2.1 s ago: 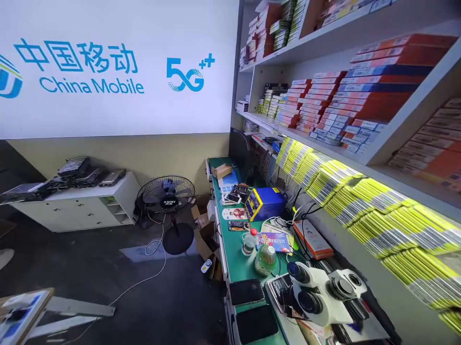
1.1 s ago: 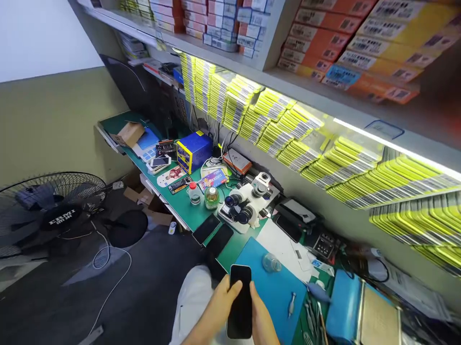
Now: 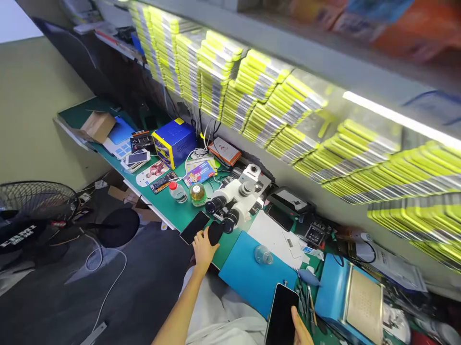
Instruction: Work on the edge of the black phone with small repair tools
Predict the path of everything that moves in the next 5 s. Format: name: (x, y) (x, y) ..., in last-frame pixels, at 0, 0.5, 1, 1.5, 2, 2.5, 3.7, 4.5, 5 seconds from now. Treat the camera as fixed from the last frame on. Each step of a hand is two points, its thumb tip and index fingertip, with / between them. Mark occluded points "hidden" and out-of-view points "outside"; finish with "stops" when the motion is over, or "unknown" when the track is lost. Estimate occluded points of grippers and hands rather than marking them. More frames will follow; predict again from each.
black phone with pale edges: (282, 316) (279, 341) outside (268, 331) outside outside (238, 340) outside (287, 342)
right hand: (293, 304)/(290, 302) (301, 332)/(294, 324) (286, 344)/(280, 335) (294, 329)/(287, 318) outside/(285, 312) (296, 339)/(274, 303) outside outside/(294, 340) outside

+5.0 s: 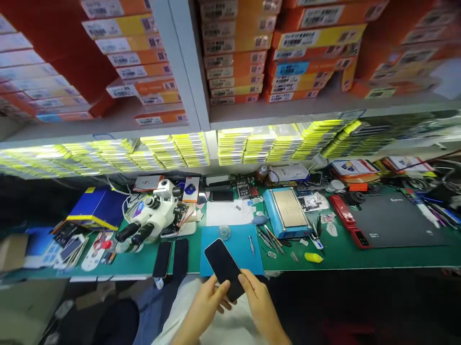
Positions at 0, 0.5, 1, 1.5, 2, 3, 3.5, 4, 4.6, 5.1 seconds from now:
black phone with pale edges: (225, 269) (202, 296) (169, 300) (189, 278) (185, 268) (197, 252) (207, 253) (207, 255) (208, 257) (202, 274)
left hand: (230, 279)/(232, 282) (197, 291)/(199, 283) (167, 301)/(177, 292) (189, 279)/(195, 276) (186, 268)/(192, 261) (198, 253)/(203, 252) (210, 248)/(213, 247) (210, 250)/(212, 249) (211, 253)/(213, 251) (206, 261)/(207, 264)
right hand: (232, 278)/(232, 280) (204, 302)/(208, 290) (171, 312)/(172, 300) (210, 258)/(214, 253) (226, 213)/(231, 213) (230, 216)/(233, 215) (233, 219)/(236, 219) (233, 231)/(237, 230) (231, 229)/(232, 228) (223, 248)/(222, 246)

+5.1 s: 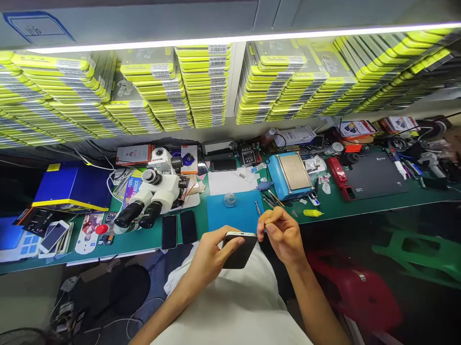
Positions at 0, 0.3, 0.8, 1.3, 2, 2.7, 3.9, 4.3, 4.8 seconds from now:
black phone with pale edges: (239, 249) (243, 237) (241, 244) (242, 244) (245, 241) (250, 245) (218, 231) (224, 228) (233, 229)
left hand: (243, 237)/(240, 238) (248, 237)/(247, 235) (247, 248)/(250, 243) (251, 248)/(255, 241) (257, 246)/(257, 239) (260, 253)/(258, 246) (221, 229)/(222, 230) (227, 227)/(227, 226) (236, 232)/(233, 232)
right hand: (265, 223)/(258, 219) (272, 231)/(269, 231) (258, 242)/(262, 245) (258, 239)/(259, 242) (265, 237)/(264, 239) (260, 243)/(262, 243) (238, 206)/(240, 200) (238, 194)/(241, 187) (237, 226)/(236, 223)

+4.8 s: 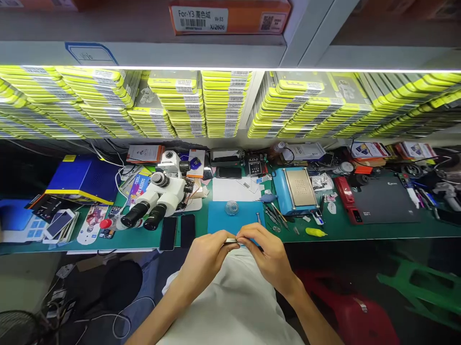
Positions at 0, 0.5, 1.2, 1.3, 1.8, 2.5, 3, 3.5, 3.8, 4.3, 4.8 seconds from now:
black phone with pale edges: (233, 241) (234, 244) (243, 258) (250, 251) (247, 242) (251, 240) (249, 241) (250, 236) (253, 236) stops
left hand: (236, 245)/(232, 244) (240, 248)/(236, 248) (245, 252)/(247, 249) (246, 255)/(249, 251) (238, 246)/(244, 242) (245, 246)/(249, 240) (244, 245)/(247, 240) (248, 240)/(248, 235) (252, 239)/(251, 236) stops
right hand: (239, 241)/(237, 237) (242, 249)/(240, 241) (274, 217)/(278, 213) (277, 217)/(282, 214) (278, 221)/(283, 218) (275, 221)/(280, 217) (262, 212)/(267, 208) (270, 215)/(273, 211) (273, 217)/(276, 212) (263, 211)/(268, 208) (259, 218)/(262, 213)

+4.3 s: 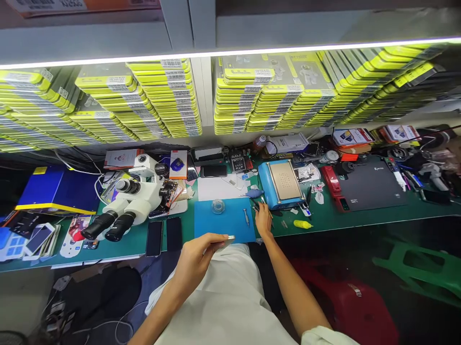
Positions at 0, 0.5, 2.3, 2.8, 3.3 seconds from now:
dark gray screwdriver: hidden hidden (290, 212) (289, 211) (271, 216)
left hand: (222, 243)/(224, 239) (224, 242)/(225, 238) (226, 242)/(226, 239) (221, 238)/(221, 235) (219, 235)/(221, 226)
right hand: (250, 207)/(255, 203) (245, 215)/(248, 209) (289, 200)/(291, 202) (280, 208)/(284, 205) (265, 219)/(282, 195)

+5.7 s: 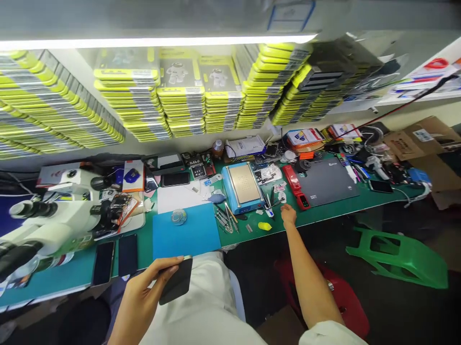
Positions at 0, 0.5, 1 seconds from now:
black phone with pale edges: (176, 281) (172, 268) (164, 264)
left hand: (173, 265)/(179, 263) (171, 257)/(178, 255) (160, 252)/(171, 250)
right hand: (283, 197)/(287, 197) (221, 217)/(225, 214) (214, 213)/(219, 209)

